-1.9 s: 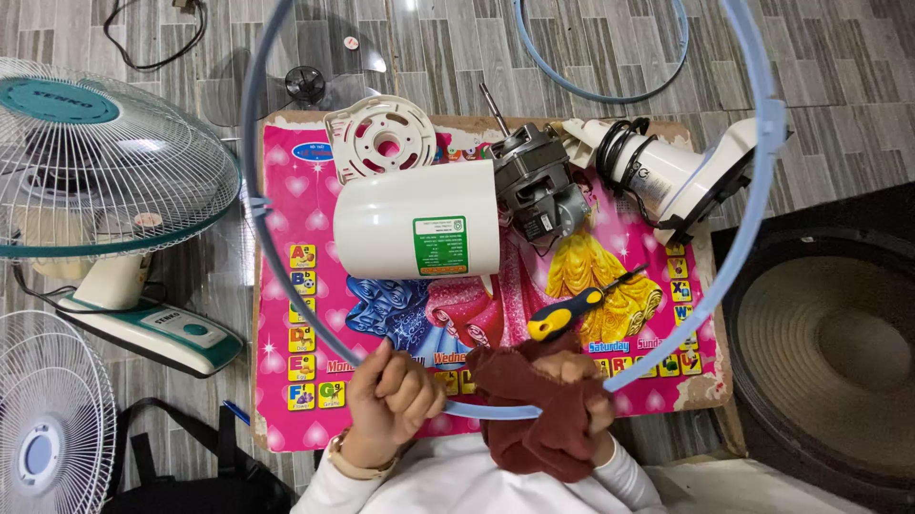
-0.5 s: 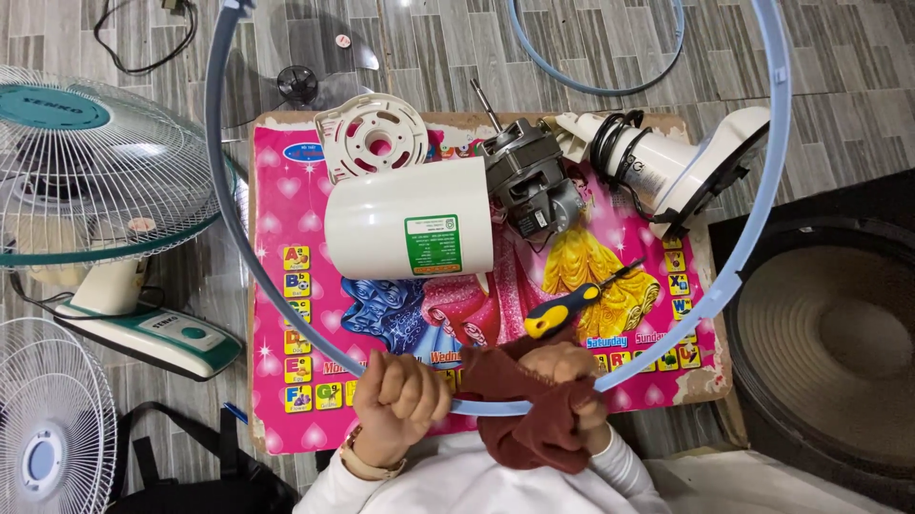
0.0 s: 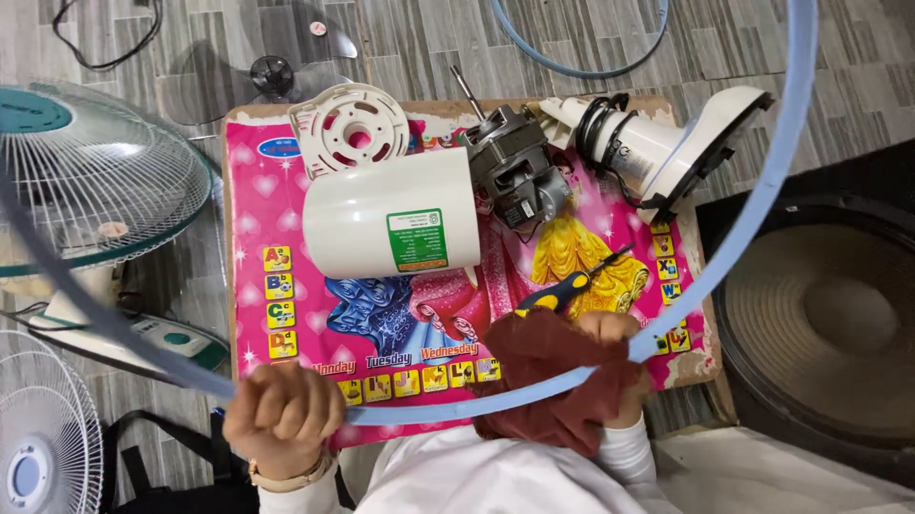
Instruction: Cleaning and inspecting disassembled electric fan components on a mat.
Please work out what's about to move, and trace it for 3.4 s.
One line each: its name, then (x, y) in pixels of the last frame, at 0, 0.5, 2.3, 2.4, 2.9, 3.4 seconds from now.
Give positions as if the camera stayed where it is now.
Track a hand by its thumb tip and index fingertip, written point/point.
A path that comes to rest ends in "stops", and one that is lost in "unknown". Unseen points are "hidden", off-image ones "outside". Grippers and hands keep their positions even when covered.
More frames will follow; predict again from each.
light blue plastic fan rim ring: (400, 157) (391, 165) (542, 241) (551, 246) (549, 256) (560, 271)
maroon cloth: (558, 383) (632, 351) (580, 243) (466, 228) (506, 275) (497, 265)
left hand: (245, 380)/(255, 427) (250, 393)/(258, 433) (312, 345)/(337, 367) (318, 347)/(343, 367) (326, 355)/(348, 379) (326, 361)/(346, 382)
right hand: (673, 314)/(678, 324) (556, 388)/(565, 348) (582, 332)/(578, 297) (409, 336)/(393, 317) (361, 257)/(333, 241) (429, 199)/(388, 185)

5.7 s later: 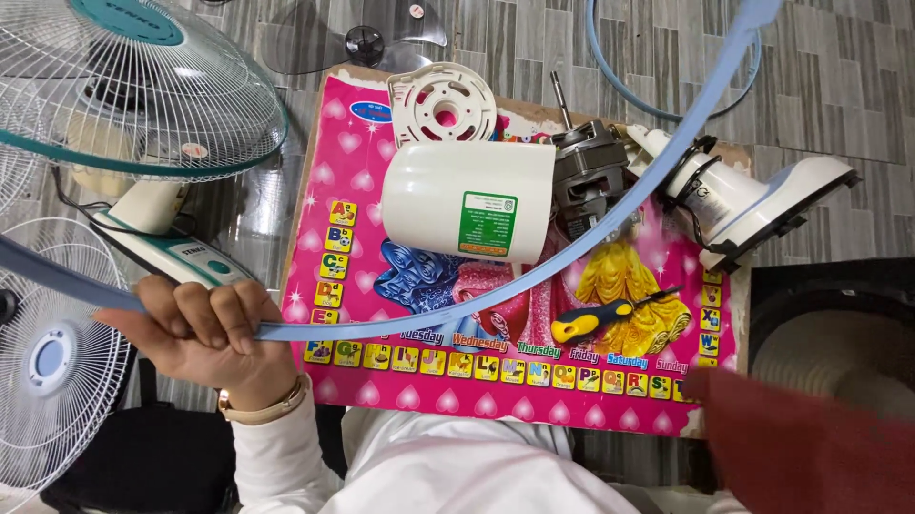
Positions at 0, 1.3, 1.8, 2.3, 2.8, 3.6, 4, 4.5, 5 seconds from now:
light blue plastic fan rim ring: (372, 128) (550, 137) (571, 174) (615, 160) (636, 181) (220, 106) (289, 65) (306, 49) (180, 156)
maroon cloth: (815, 443) (598, 309) stops
left hand: (104, 327)/(177, 333) (341, 268)/(340, 240) (324, 270)/(321, 242) (348, 282)/(317, 234) (502, 447)/(521, 387) (185, 278)/(231, 293) (200, 171)/(234, 202) (201, 126)/(194, 123) (126, 308)/(96, 312)
right hand: (855, 325)/(872, 310) (726, 315)/(706, 315) (739, 326)/(719, 345) (828, 372)/(785, 377) (806, 388)/(748, 363) (616, 326)/(614, 322) (616, 318)/(614, 320) (626, 310)/(623, 314) (639, 303)/(636, 307)

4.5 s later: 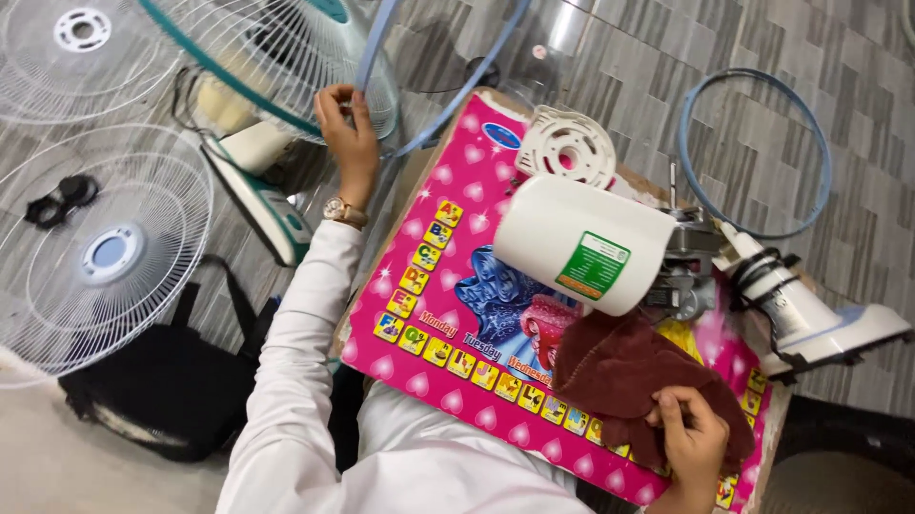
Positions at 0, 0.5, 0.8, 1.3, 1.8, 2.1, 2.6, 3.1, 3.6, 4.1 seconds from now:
light blue plastic fan rim ring: (436, 64) (293, 103) stops
maroon cloth: (643, 383) (643, 383) (643, 383) (643, 383) (643, 383) (643, 383) (643, 383) (634, 395) (699, 412) (707, 379)
white wire fan grille with blue hub: (110, 253) (110, 253) (110, 253) (104, 279) (182, 326) (200, 320) (212, 315) stops
round black blade cap: (77, 190) (77, 190) (77, 190) (77, 190) (77, 190) (77, 190) (173, 270) (187, 258) (576, 355) (592, 328)
left hand: (358, 97)/(352, 92) (209, 226)/(182, 220) (189, 275)/(185, 287) (233, 284)/(226, 265) (328, 319)/(312, 291) (339, 295)/(323, 297) (197, 266)/(160, 260) (169, 257)/(204, 232) (562, 310)/(602, 358) (581, 282)/(621, 328)
right hand: (665, 397)/(659, 399) (674, 395)/(669, 398) (678, 396)/(672, 400) (675, 398)/(670, 403) (669, 397)/(665, 401) (664, 401)/(663, 406) (664, 398)/(661, 403) (591, 416)/(609, 379) (802, 494)/(787, 475) (666, 423)/(693, 421)

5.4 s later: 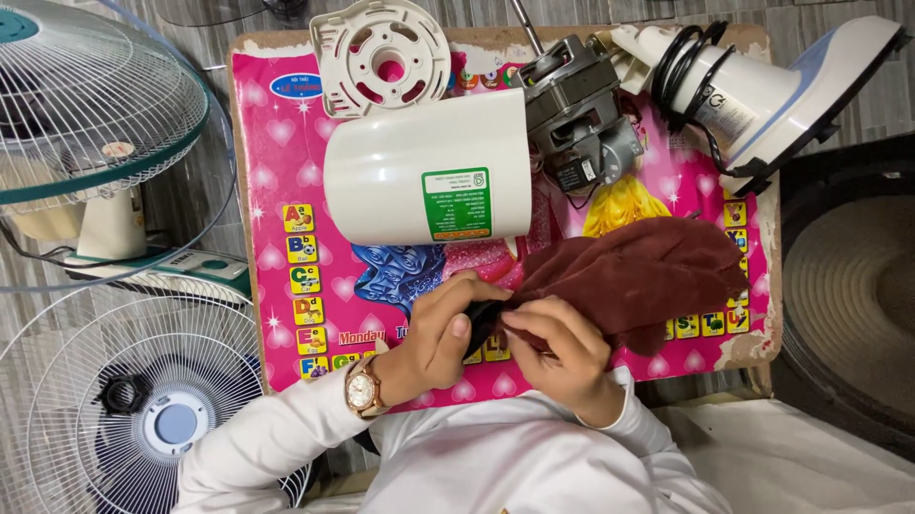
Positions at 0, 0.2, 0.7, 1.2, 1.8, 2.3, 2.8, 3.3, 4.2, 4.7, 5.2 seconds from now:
maroon cloth: (629, 283) (626, 286) (626, 283) (622, 287) (603, 290) (570, 313) (573, 311) (562, 317) (577, 311) (576, 312) (643, 346)
round black blade cap: (482, 320) (482, 320) (483, 329) (491, 326) (489, 364) (456, 309) (451, 303) (457, 301) stops
left hand: (458, 315)/(514, 292) (452, 321)/(511, 297) (452, 338)/(512, 296) (460, 329)/(516, 302) (483, 424)/(520, 362) (420, 271)/(486, 273) (420, 264)/(487, 268) (427, 259)/(485, 266) (430, 258)/(485, 270) (424, 252)/(482, 264) (431, 252)/(491, 270)
right hand: (503, 324)/(500, 323) (490, 332)/(494, 332) (492, 337)/(493, 340) (502, 327)/(500, 337) (502, 363)/(482, 341) (536, 354)/(531, 335) (470, 360)/(474, 340) (559, 317)/(559, 310) (669, 342)/(651, 321) (623, 372)/(608, 314) (572, 369)/(532, 351)

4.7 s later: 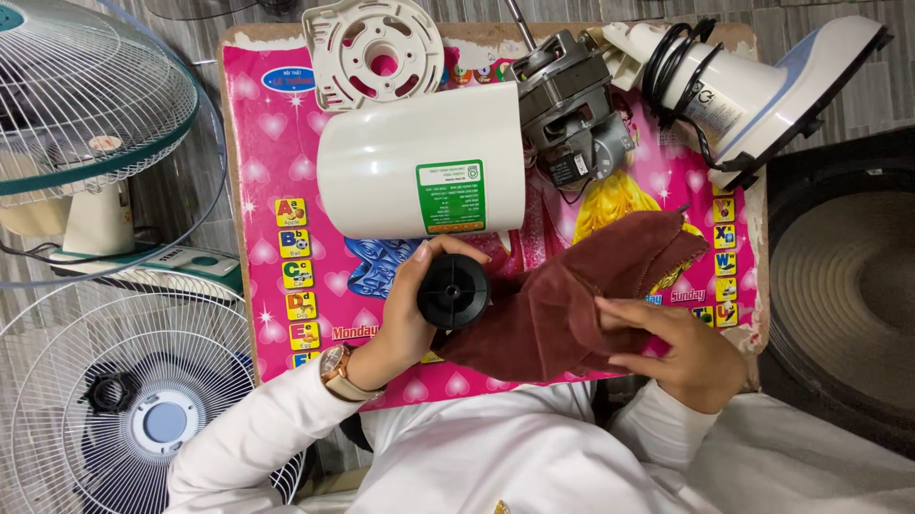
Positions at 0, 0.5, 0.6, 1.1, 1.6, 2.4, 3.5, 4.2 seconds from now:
maroon cloth: (572, 307) (639, 341) (606, 314) (586, 303) (598, 282) (595, 276) (597, 276) (586, 282)
round black blade cap: (453, 291) (459, 294) (454, 294) (458, 309) (472, 324) (502, 349) (475, 323) (482, 298)
left hand: (421, 246)/(479, 259) (428, 247)/(487, 264) (424, 249)/(484, 264) (426, 279)/(484, 279) (456, 343)/(506, 298) (481, 379)/(523, 330) (441, 320)/(504, 300) (445, 274)/(513, 265)
right hand: (618, 366)/(603, 309) (568, 364)/(529, 347) (658, 424)/(568, 353) (605, 363)/(614, 358) (500, 342)/(514, 320) (479, 319)/(499, 327) (485, 331)/(495, 310) (591, 305)/(572, 294)

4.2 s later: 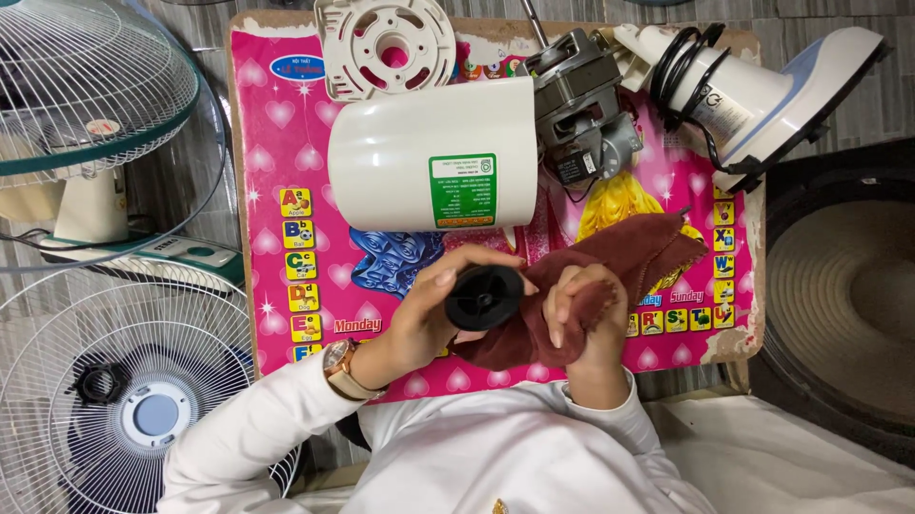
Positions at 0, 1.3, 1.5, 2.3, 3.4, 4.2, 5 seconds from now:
round black blade cap: (485, 297) (484, 313) (489, 320) (472, 302) (474, 304) (481, 312) (481, 324)
left hand: (448, 272)/(515, 264) (500, 314)/(506, 317) (492, 294)/(500, 312) (468, 257)/(502, 284) (471, 266)/(489, 293) (487, 279)/(497, 301) (488, 290)/(498, 308)
right hand: (591, 306)/(572, 295) (493, 304)/(505, 295) (499, 305)/(509, 296) (577, 291)/(574, 287) (513, 306)/(496, 297) (506, 313)/(488, 306) (508, 313)/(494, 311)

